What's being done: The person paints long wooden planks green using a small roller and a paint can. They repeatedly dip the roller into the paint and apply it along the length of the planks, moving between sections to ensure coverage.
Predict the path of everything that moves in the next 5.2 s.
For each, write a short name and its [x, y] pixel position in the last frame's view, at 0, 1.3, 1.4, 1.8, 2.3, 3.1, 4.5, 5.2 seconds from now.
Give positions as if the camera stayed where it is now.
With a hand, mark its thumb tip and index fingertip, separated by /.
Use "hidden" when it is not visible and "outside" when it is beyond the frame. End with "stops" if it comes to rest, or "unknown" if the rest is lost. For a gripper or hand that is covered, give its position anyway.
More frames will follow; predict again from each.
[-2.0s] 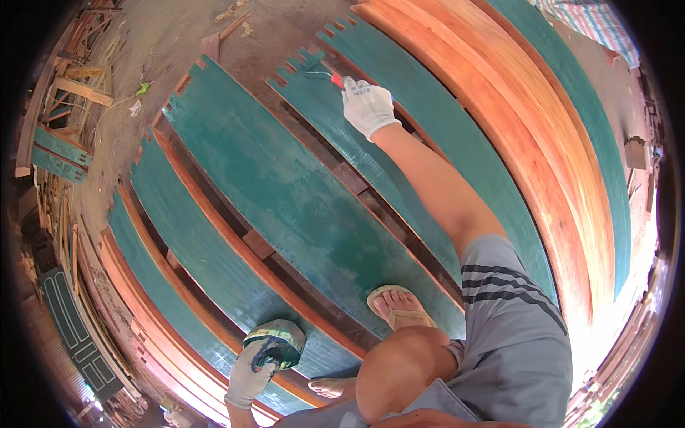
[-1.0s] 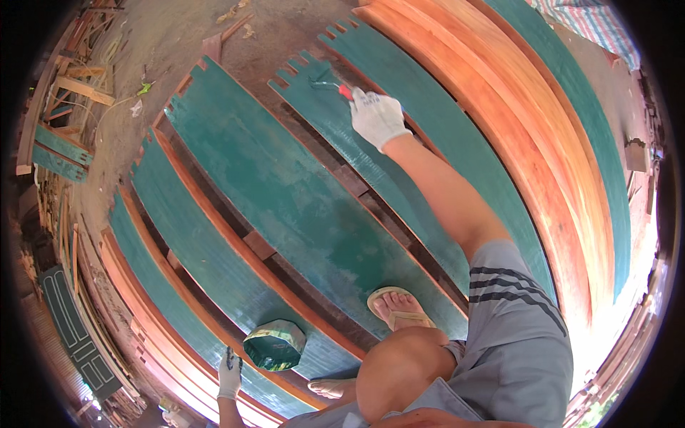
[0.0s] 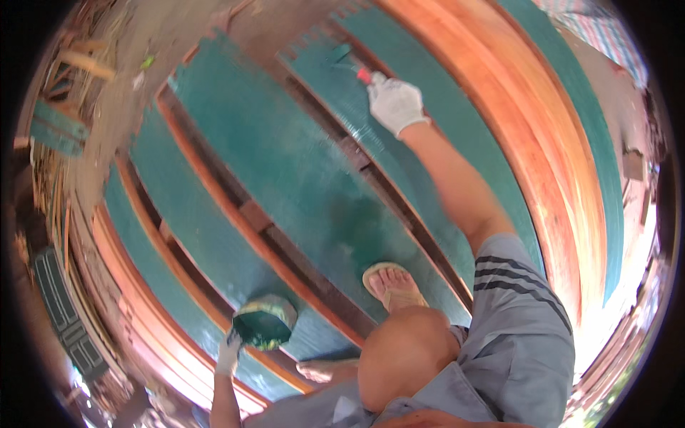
small paint roller with red handle: [358, 70] [400, 122] [401, 119] [396, 107] [386, 169] [277, 318] [295, 311] [399, 273]
left hand: [239, 336]/[238, 324] [238, 329]/[240, 316] [238, 330]/[239, 316] [238, 328]/[239, 315] [242, 325]/[242, 311] [263, 378]/[244, 361] [357, 424]/[353, 413] outside/[366, 412]
right hand: [375, 88]/[380, 81] [414, 141]/[421, 136] [415, 138]/[421, 131] [411, 127]/[416, 123] [412, 193]/[414, 180] [290, 312]/[288, 307] [309, 316]/[319, 313] [417, 286]/[414, 290]

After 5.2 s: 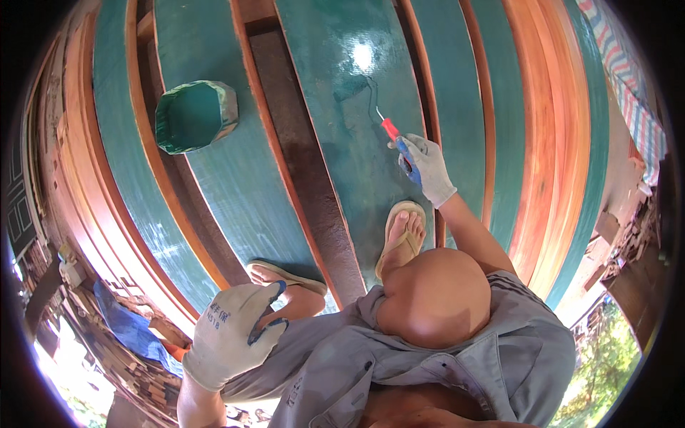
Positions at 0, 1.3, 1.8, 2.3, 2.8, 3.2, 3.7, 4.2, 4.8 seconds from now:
small paint roller with red handle: [381, 117] [351, 45] [413, 199] [391, 47] [424, 195] [388, 62] [433, 66] [457, 75] [471, 216]
left hand: [277, 328]/[276, 291] [271, 341]/[275, 303] [267, 336]/[273, 297] [278, 335]/[287, 297] [289, 333]/[299, 296] [293, 310]/[293, 275] [289, 279]/[286, 245] [279, 255]/[278, 226] [284, 269]/[285, 236]
right hand: [398, 140]/[389, 148] [363, 65]/[363, 80] [422, 217]/[418, 227] [403, 72]/[399, 86] [433, 213]/[430, 223] [397, 88]/[395, 101] [443, 90]/[434, 103] [463, 96]/[455, 111] [478, 232]/[467, 243]

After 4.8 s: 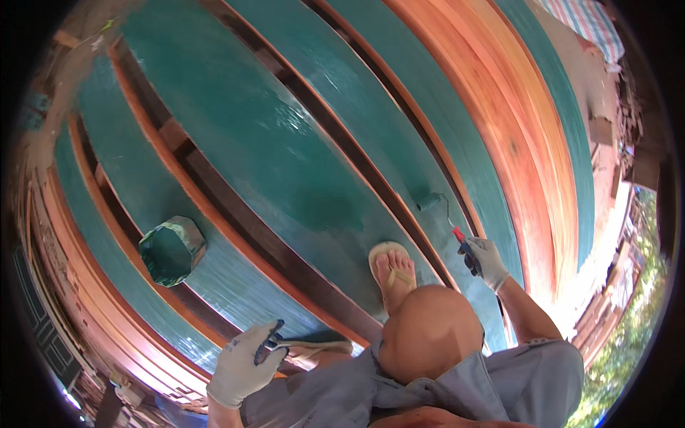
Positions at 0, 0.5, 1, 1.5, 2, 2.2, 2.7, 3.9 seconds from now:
small paint roller with red handle: [452, 224] [311, 2] outside [313, 4] [304, 18] [317, 29] [334, 62] [354, 69]
left hand: [282, 352]/[274, 325] [252, 360]/[243, 347] [256, 365]/[247, 352] [250, 362]/[245, 350] [241, 354]/[237, 343] [239, 347]/[234, 338] [236, 333]/[232, 324] [233, 314]/[230, 300]
right hand: [464, 236]/[459, 250] [321, 18]/[325, 29] outside [331, 15]/[336, 16] [321, 45]/[319, 29] [333, 53]/[330, 36] [349, 90]/[347, 72] [372, 103]/[370, 87]

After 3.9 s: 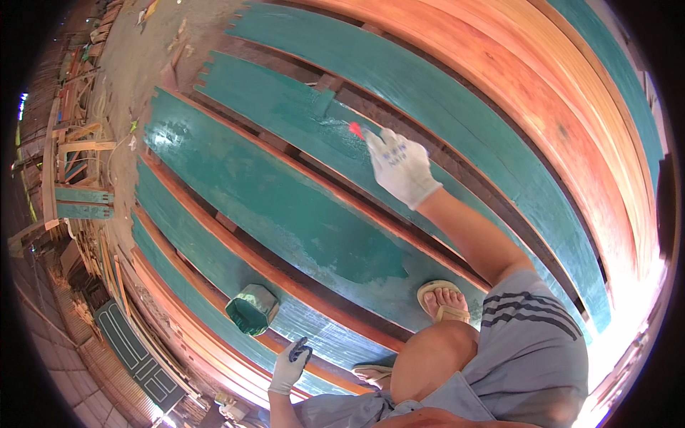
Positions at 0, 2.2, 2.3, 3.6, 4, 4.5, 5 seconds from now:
small paint roller with red handle: [347, 124] [303, 337] [305, 338] [307, 269] [329, 253] [373, 197] [490, 255]
left hand: [308, 352]/[306, 340] [300, 338]/[316, 325] [303, 340]/[320, 327] [324, 278]/[337, 262] [346, 263]/[351, 247] [353, 304]/[352, 281] [309, 355]/[308, 336]
right hand: [379, 153]/[371, 135] [244, 74]/[255, 57] [244, 70]/[256, 55] [366, 266]/[360, 264] [364, 273]/[360, 262] [396, 221]/[403, 210] [500, 271]/[504, 267]

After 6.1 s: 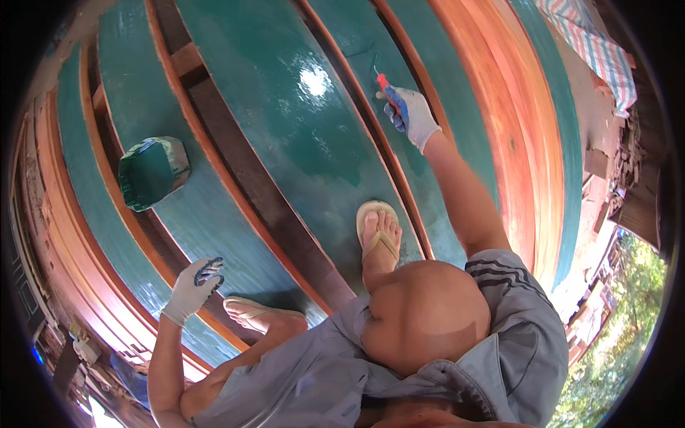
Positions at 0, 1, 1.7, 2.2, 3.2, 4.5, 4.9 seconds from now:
small paint roller with red handle: [378, 74] [427, 181] [445, 234] [441, 237] [466, 298] [369, 170] [504, 213]
left hand: [217, 280]/[217, 264] [224, 262]/[223, 241] [233, 259]/[234, 243] [234, 259]/[236, 244] [234, 255]/[235, 244] [369, 197]/[410, 199] [297, 204]/[311, 202]
right hand: [388, 86]/[379, 96] [439, 201]/[429, 206] [454, 249]/[445, 252] [448, 251]/[441, 255] [469, 307]/[466, 313] [382, 254]/[386, 235] [501, 267]/[494, 261]

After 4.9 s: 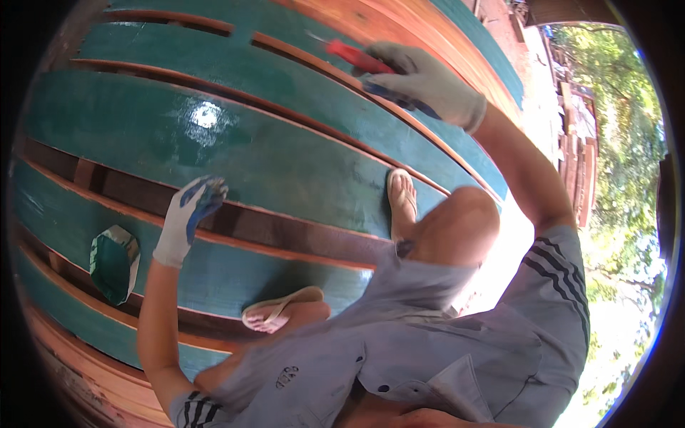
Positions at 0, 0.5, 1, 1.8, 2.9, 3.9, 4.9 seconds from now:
small paint roller with red handle: [321, 42] [338, 107] [327, 94] [371, 126] [412, 165] [424, 173] [450, 188]
left hand: [202, 187]/[216, 180] [217, 280]/[217, 276] [273, 259]/[256, 260] [259, 240]/[241, 241] [264, 206]/[256, 200] [252, 239]/[243, 230] [247, 236]/[237, 227]
right hand: [365, 77]/[366, 83] [360, 120]/[356, 109] [353, 114]/[341, 104] [394, 145]/[385, 135] [429, 171]/[421, 175] [438, 178]/[434, 181] [462, 192]/[459, 194]

